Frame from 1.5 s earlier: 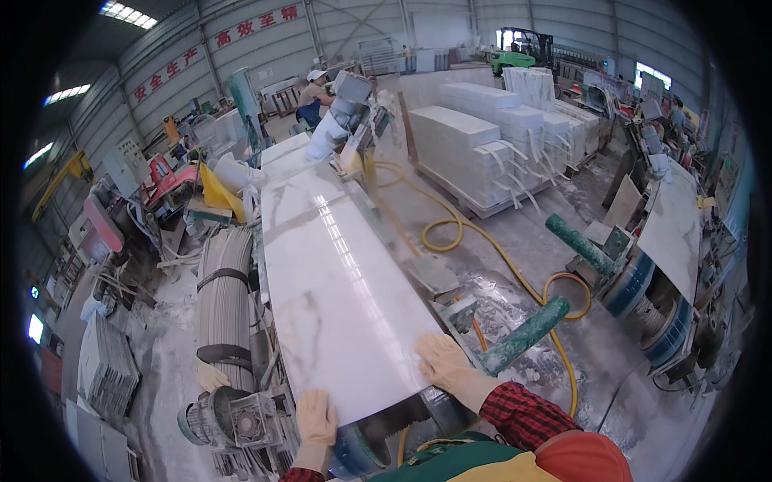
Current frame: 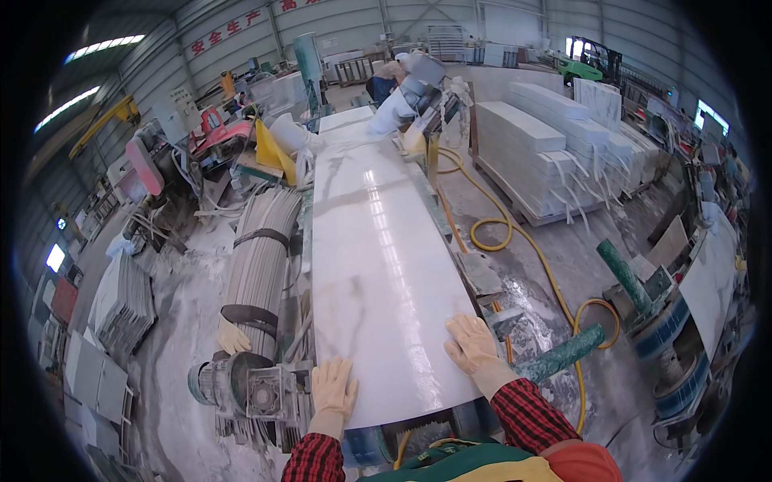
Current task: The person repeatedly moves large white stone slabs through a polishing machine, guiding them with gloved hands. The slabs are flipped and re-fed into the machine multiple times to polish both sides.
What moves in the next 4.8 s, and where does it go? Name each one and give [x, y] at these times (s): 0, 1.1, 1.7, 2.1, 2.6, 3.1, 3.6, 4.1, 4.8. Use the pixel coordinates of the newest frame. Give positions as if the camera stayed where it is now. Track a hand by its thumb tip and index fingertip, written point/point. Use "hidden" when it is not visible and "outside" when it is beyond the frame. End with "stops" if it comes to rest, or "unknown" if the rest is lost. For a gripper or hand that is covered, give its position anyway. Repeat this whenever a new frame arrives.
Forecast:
white marble slab with thin brown vein: [384, 287] [385, 291] [385, 297] [384, 300] [386, 304] [386, 306] [387, 309] [388, 315] [396, 323]
left hand: [356, 384]/[348, 362] [358, 389]/[350, 368] [359, 393]/[350, 371] [360, 395]/[351, 374] [360, 397]/[351, 377] [361, 401]/[352, 379] [361, 404]/[352, 382] [362, 407]/[353, 386] [358, 416]/[350, 395]
right hand: [450, 343]/[451, 328] [460, 344]/[458, 334] [462, 348]/[460, 340] [464, 350]/[461, 342] [465, 354]/[462, 343] [466, 357]/[463, 347] [467, 360]/[464, 350] [468, 365]/[465, 353] [493, 421]/[486, 405]

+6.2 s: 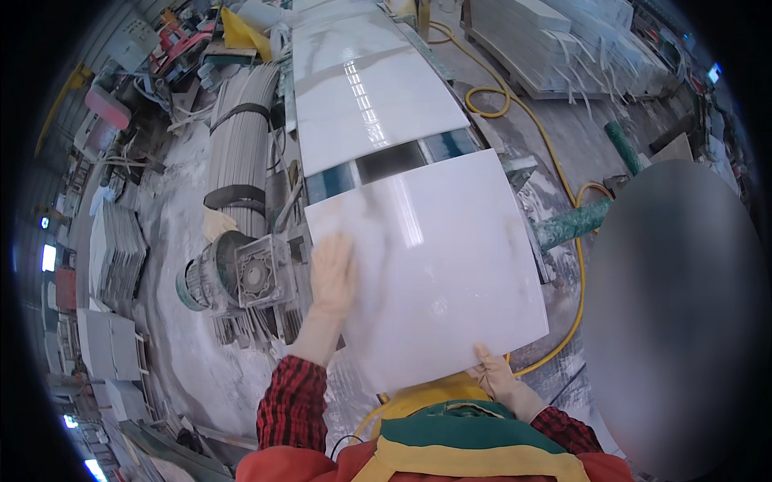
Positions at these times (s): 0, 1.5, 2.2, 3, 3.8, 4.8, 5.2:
white marble slab with thin brown vein: [425, 268] [663, 280] [685, 271] [700, 247] [701, 243] [699, 246] [708, 242]
left hand: [352, 263]/[346, 238] [588, 202]/[575, 215] [650, 210]/[633, 212] [647, 210]/[640, 220] [646, 206]/[639, 218] [651, 207]/[634, 212] [660, 203]/[642, 206]
right hand: [478, 347]/[469, 341] [675, 328]/[678, 320] [676, 321]/[677, 317] [663, 342]/[655, 341] [673, 326]/[663, 327] [672, 323]/[664, 327] [678, 332]/[673, 335]

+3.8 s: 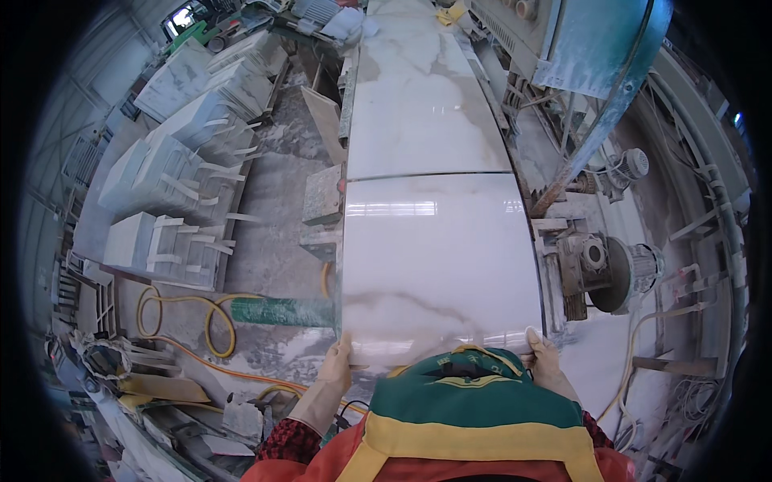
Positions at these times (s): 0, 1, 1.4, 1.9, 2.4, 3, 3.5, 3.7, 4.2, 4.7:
white marble slab with thin brown vein: [439, 268] [443, 257] [444, 251] [440, 257] [422, 257] [432, 227] [423, 216] stops
left hand: [343, 333]/[359, 339] [347, 328]/[348, 343] [344, 313]/[342, 335] [313, 384]/[326, 398] [340, 454]/[353, 453] outside outside outside outside outside
right hand: [531, 331]/[523, 337] [527, 326]/[524, 334] [547, 316]/[545, 320] [396, 331]/[382, 303] [404, 311]/[385, 284] [485, 274]/[473, 257] [454, 346]/[447, 334] [352, 473]/[340, 472] outside outside

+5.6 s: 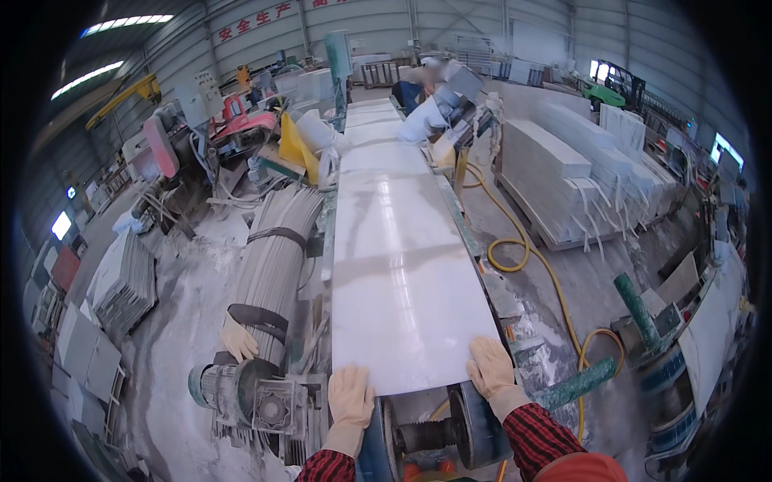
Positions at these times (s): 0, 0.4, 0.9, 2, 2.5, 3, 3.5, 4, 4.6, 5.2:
white marble slab with broad gray-brown band: [408, 311] [406, 314] [412, 317] [410, 325] [410, 328] [412, 330] [412, 335] stops
left hand: [373, 388]/[366, 371] [371, 393]/[365, 374] [372, 394]/[365, 377] [372, 401]/[365, 383] [373, 404]/[366, 386] [374, 409]/[367, 390] [374, 411]/[366, 392] [373, 414]/[364, 395] [372, 419]/[364, 400] [370, 395]/[361, 372]
right hand: [471, 365]/[475, 345] [471, 368]/[475, 349] [474, 370]/[479, 351] [479, 374]/[481, 359] [481, 377]/[482, 362] [482, 381]/[483, 366] [483, 383]/[484, 370] [483, 388]/[485, 375] [483, 392]/[485, 377] [472, 377]/[480, 356]

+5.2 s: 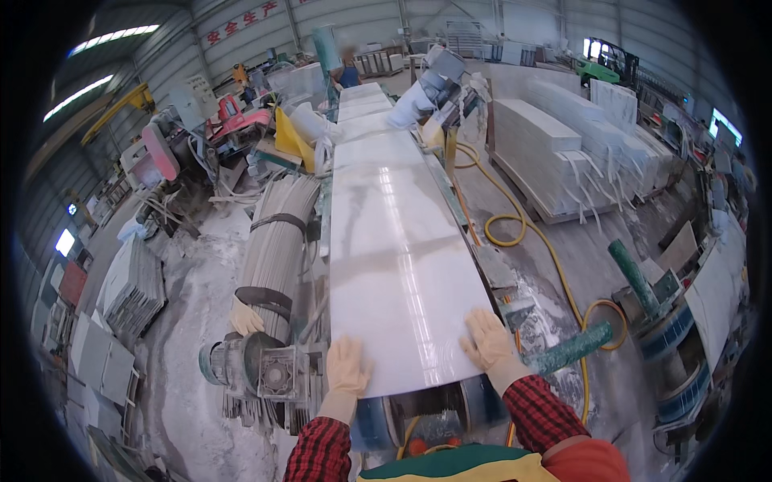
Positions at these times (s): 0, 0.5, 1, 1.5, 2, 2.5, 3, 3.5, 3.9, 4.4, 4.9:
white marble slab with broad gray-brown band: [407, 308] [407, 317] [407, 320] [407, 321] [408, 324] [406, 323] [407, 325] [408, 328] [410, 330] [411, 333] [413, 337]
left hand: [371, 362]/[361, 341] [374, 366]/[365, 344] [375, 368]/[364, 345] [373, 371]/[362, 349] [373, 374]/[362, 351] [371, 378]/[361, 355] [372, 381]/[362, 358] [373, 384]/[363, 362] [375, 386]/[363, 364] stops
right hand: [466, 340]/[472, 318] [468, 342]/[473, 320] [466, 348]/[473, 321] [464, 353]/[472, 323] [464, 357]/[473, 326] [465, 359]/[472, 330] [471, 357]/[474, 334] [473, 358]/[475, 337] [474, 360]/[477, 342] [475, 363]/[477, 346] [476, 367]/[478, 348]

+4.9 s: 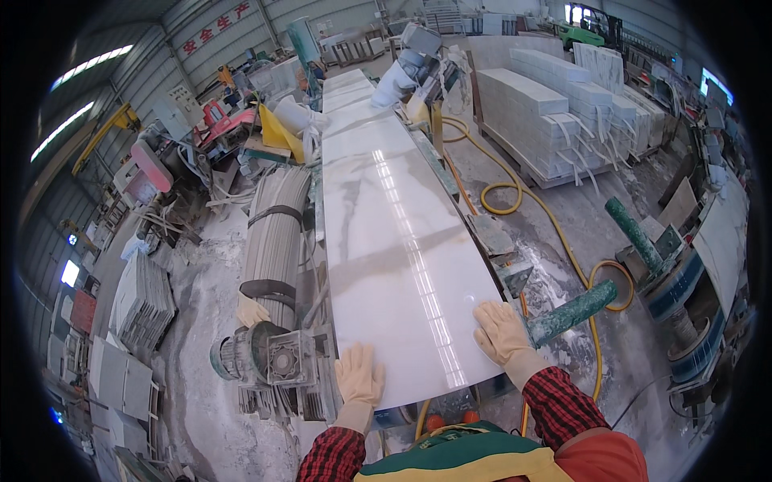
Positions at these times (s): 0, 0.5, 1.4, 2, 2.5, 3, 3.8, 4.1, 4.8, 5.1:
white marble slab with broad gray-brown band: [411, 308] [412, 310] [413, 315] [412, 318] [413, 321] [414, 327] [423, 341] [423, 337] [422, 343] [429, 340]
left hand: [382, 367]/[368, 346] [381, 370]/[369, 350] [380, 375]/[371, 356] [381, 379]/[371, 360] [382, 382]/[372, 364] [383, 387]/[372, 369] [381, 399]/[372, 379] [382, 402]/[371, 382] [376, 272]/[365, 274] [362, 271]/[354, 268]
right hand: [478, 333]/[478, 313] [480, 336]/[481, 316] [483, 341]/[484, 322] [484, 345]/[484, 326] [486, 350]/[486, 330] [488, 354]/[488, 334] [500, 420]/[505, 416] [471, 413]/[482, 418] [470, 413]/[474, 415] [463, 404]/[457, 397]

